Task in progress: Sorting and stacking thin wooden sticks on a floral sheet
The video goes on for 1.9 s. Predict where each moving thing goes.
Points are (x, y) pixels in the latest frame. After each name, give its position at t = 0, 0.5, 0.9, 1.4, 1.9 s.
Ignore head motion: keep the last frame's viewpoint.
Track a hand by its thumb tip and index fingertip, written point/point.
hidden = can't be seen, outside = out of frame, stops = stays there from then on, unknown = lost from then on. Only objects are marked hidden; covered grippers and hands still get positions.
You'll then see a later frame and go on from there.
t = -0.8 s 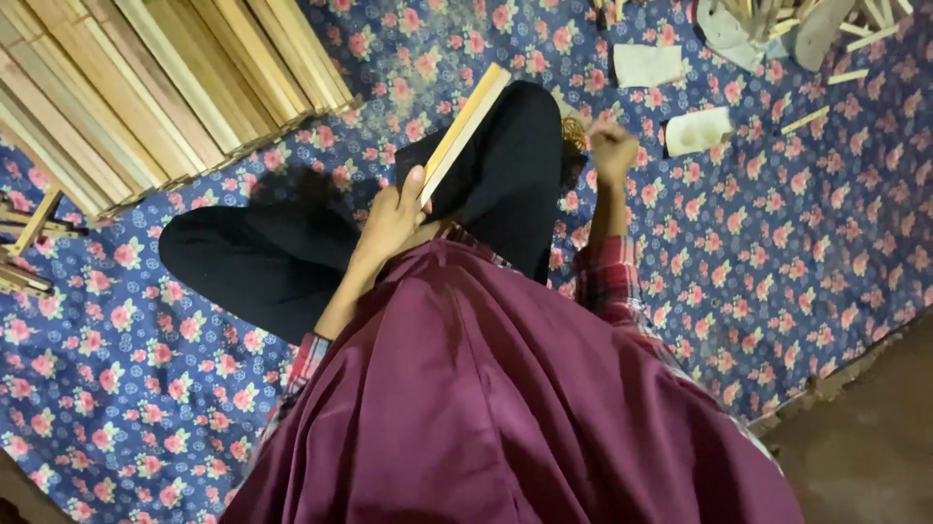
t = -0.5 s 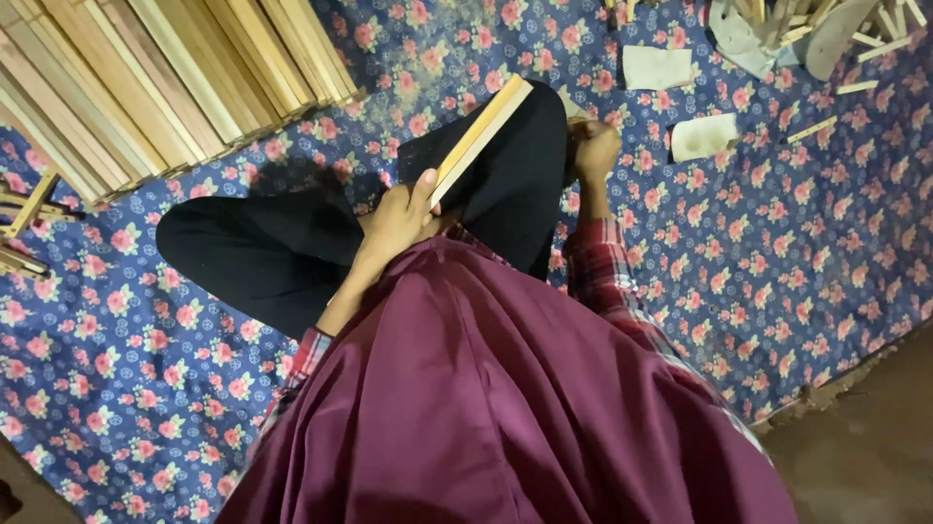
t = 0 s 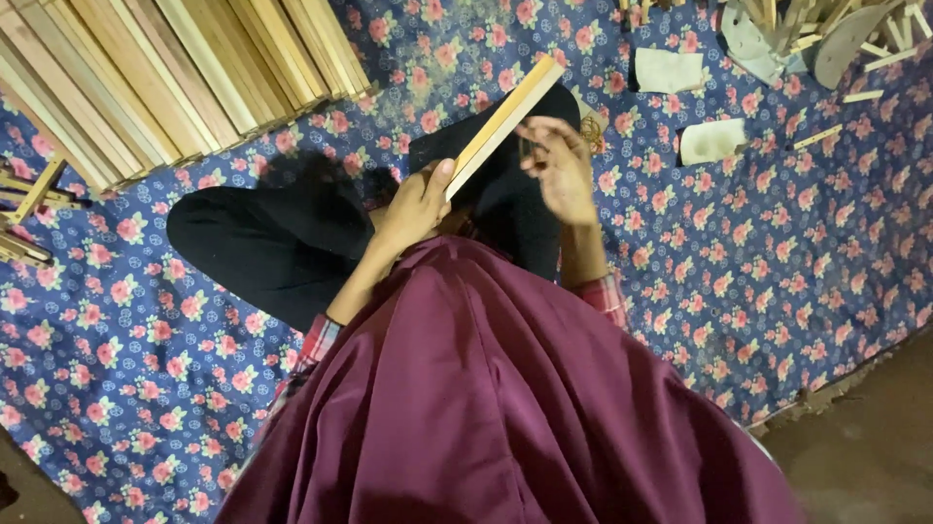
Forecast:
bundle of thin wooden sticks: (455, 175) (420, 208) (391, 120) (441, 170) (419, 192)
rubber band: (523, 146) (523, 119) (420, 188) (485, 138) (483, 148)
left hand: (444, 160)/(452, 199) (426, 199)/(418, 224) (363, 117)/(411, 165) (428, 177)/(429, 193) (421, 191)/(407, 202)
right hand: (541, 131)/(539, 119) (508, 142)/(518, 109) (469, 236)/(453, 255) (574, 90)/(569, 102) (564, 88)/(558, 73)

